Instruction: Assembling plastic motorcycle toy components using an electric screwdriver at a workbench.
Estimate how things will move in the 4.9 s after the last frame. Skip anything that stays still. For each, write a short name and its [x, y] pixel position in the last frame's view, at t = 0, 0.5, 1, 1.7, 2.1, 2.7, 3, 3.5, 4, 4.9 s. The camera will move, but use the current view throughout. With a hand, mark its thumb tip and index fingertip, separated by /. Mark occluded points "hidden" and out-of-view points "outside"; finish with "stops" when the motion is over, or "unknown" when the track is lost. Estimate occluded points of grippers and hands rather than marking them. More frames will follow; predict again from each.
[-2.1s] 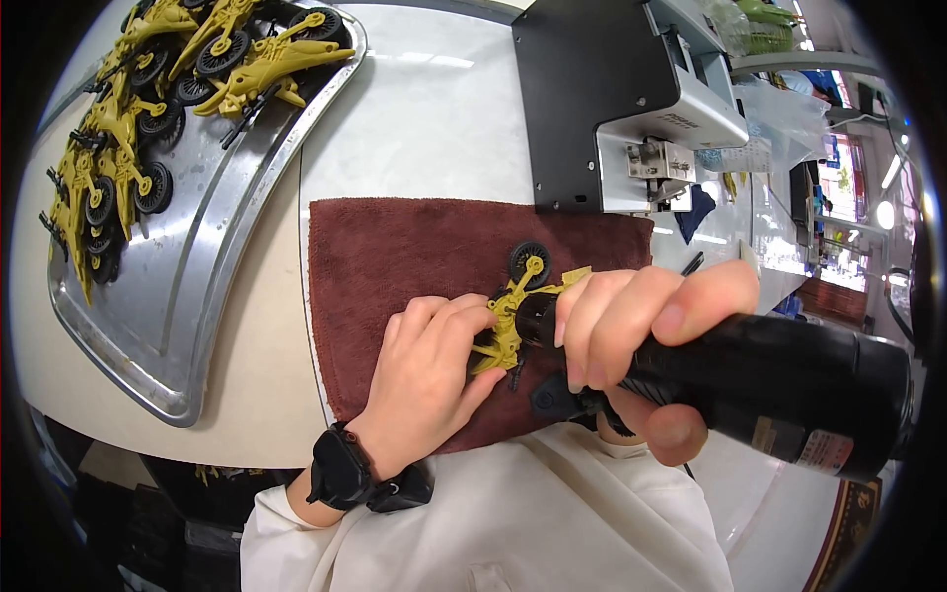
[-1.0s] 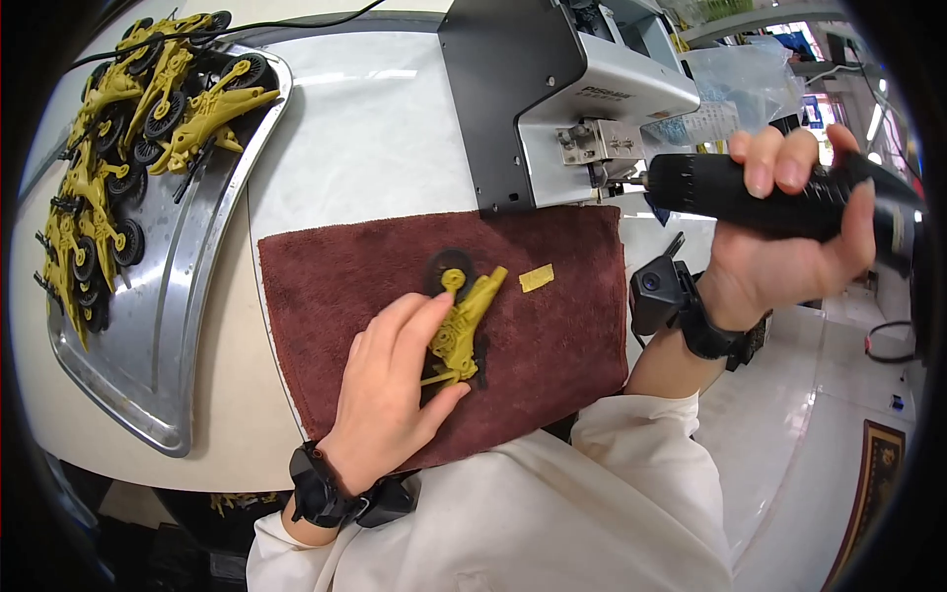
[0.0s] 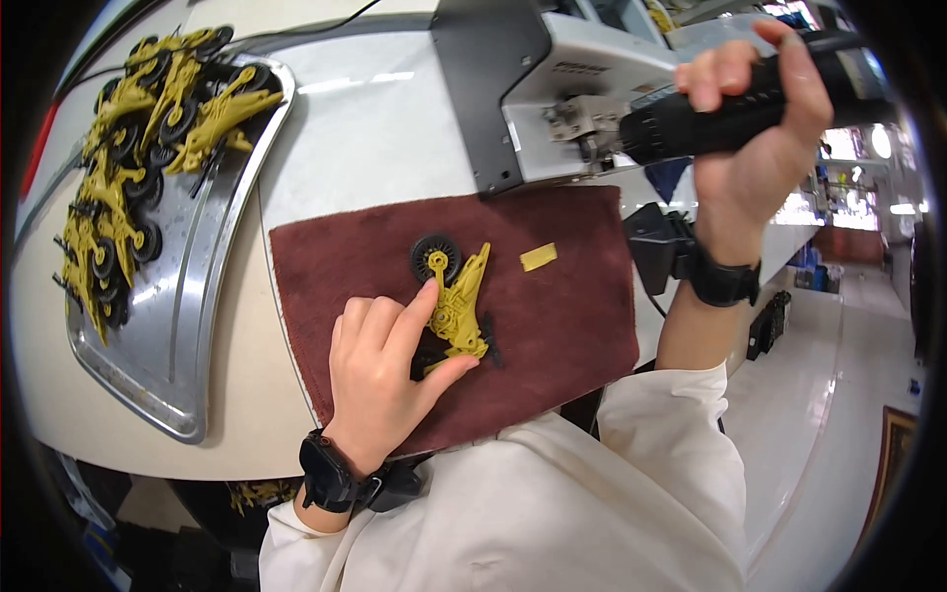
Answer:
black electric screwdriver: [747, 104] [745, 339] [717, 307] [684, 263] [663, 253] [692, 312] [780, 156] [738, 307] [690, 260] [636, 187]
left hand: [459, 362]/[432, 288] [468, 377]/[428, 277] [454, 369]/[456, 277] [455, 367]/[453, 279] [451, 369]/[447, 274] [454, 358]/[454, 276] [453, 360]/[455, 295] [455, 361]/[445, 293] stops
right hand: [810, 71]/[757, 25] [798, 414]/[794, 257] [755, 373]/[724, 216] [676, 296]/[644, 191] [669, 299]/[642, 199] [715, 419]/[700, 260] [881, 183]/[829, 82] [833, 390]/[830, 215] [729, 354]/[680, 157] [615, 238]/[580, 128]

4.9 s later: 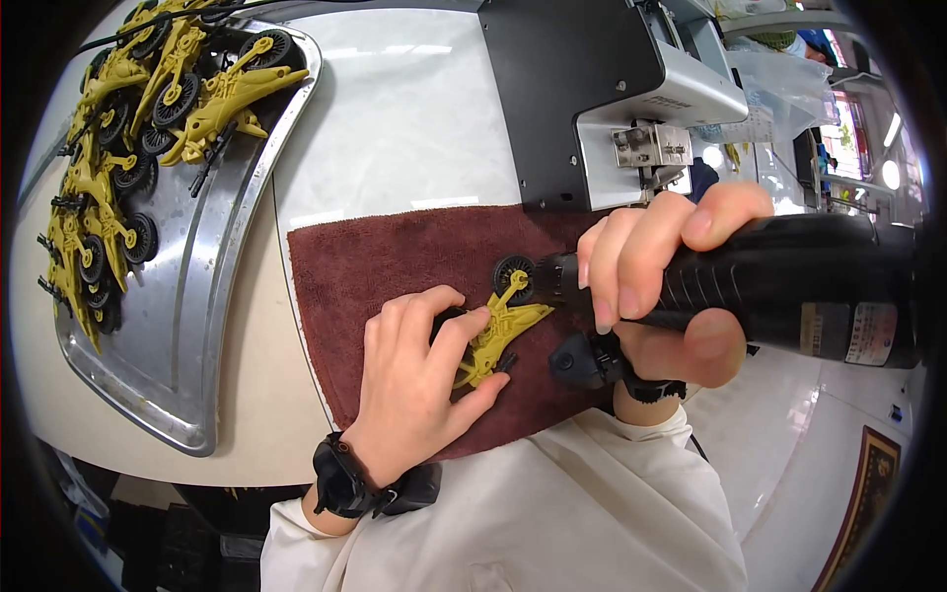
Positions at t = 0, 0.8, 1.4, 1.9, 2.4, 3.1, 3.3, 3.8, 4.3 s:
black electric screwdriver: [747, 284] [766, 407] [728, 329] [726, 337] [728, 314] [722, 311] [724, 312] [770, 378] [830, 214]
yellow toy motorcycle: [494, 333] [476, 361] hidden hidden hidden hidden hidden hidden hidden
yellow toy motorcycle: [73, 237] [73, 237] [73, 237] [73, 237] [57, 281] hidden [413, 394] [512, 361] [507, 358]
left hand: [486, 377]/[484, 316] [438, 414]/[461, 435] [253, 525]/[245, 528] [92, 330]/[67, 315] [58, 348]/[59, 345] [52, 419]/[45, 408] [314, 458]/[314, 457] [413, 352]/[444, 341] [466, 394]/[469, 336]
right hand: [726, 337]/[693, 192] [800, 459]/[820, 377] [765, 378]/[762, 235] [728, 370]/[743, 249] [748, 339]/[746, 242] [750, 325]/[743, 246] [749, 331]/[745, 244] [791, 429]/[822, 323] [888, 223]/[859, 126]

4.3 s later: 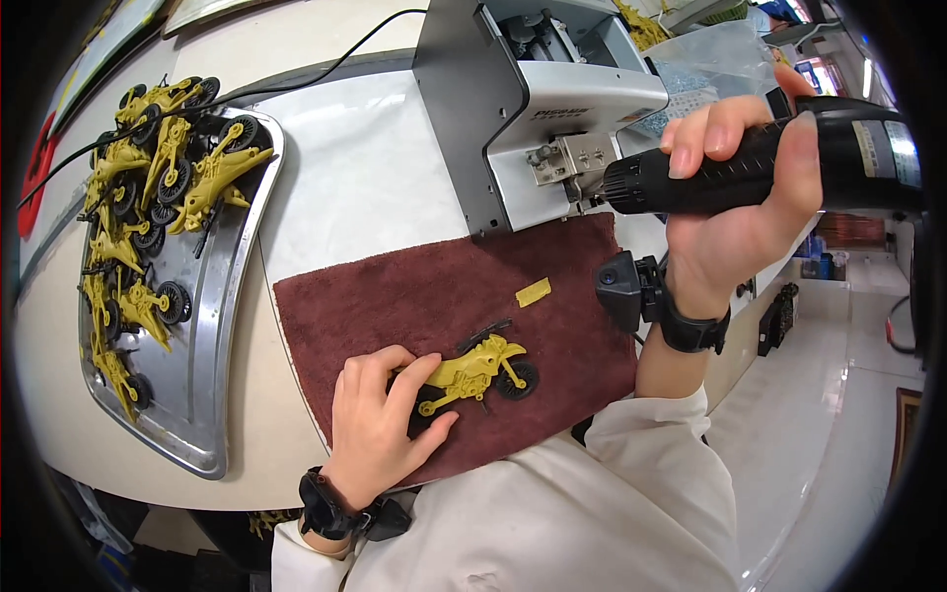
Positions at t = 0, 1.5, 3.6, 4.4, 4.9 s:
black electric screwdriver: [755, 166] [741, 360] [736, 370] [721, 351] [729, 358]
metal tray of toy motorcycles: [175, 289] [173, 295] [213, 251] stops
yellow toy motorcycle: hidden hidden [182, 476] [144, 494] [127, 378]
left hand: [444, 415]/[435, 360] [227, 411]/[212, 377] [102, 214]/[98, 171] [181, 490]/[120, 477] [194, 398]/[91, 358]
right hand: [825, 146]/[767, 56] [794, 394]/[790, 273] [770, 392]/[765, 291] [761, 355]/[753, 280] [767, 364]/[760, 291]

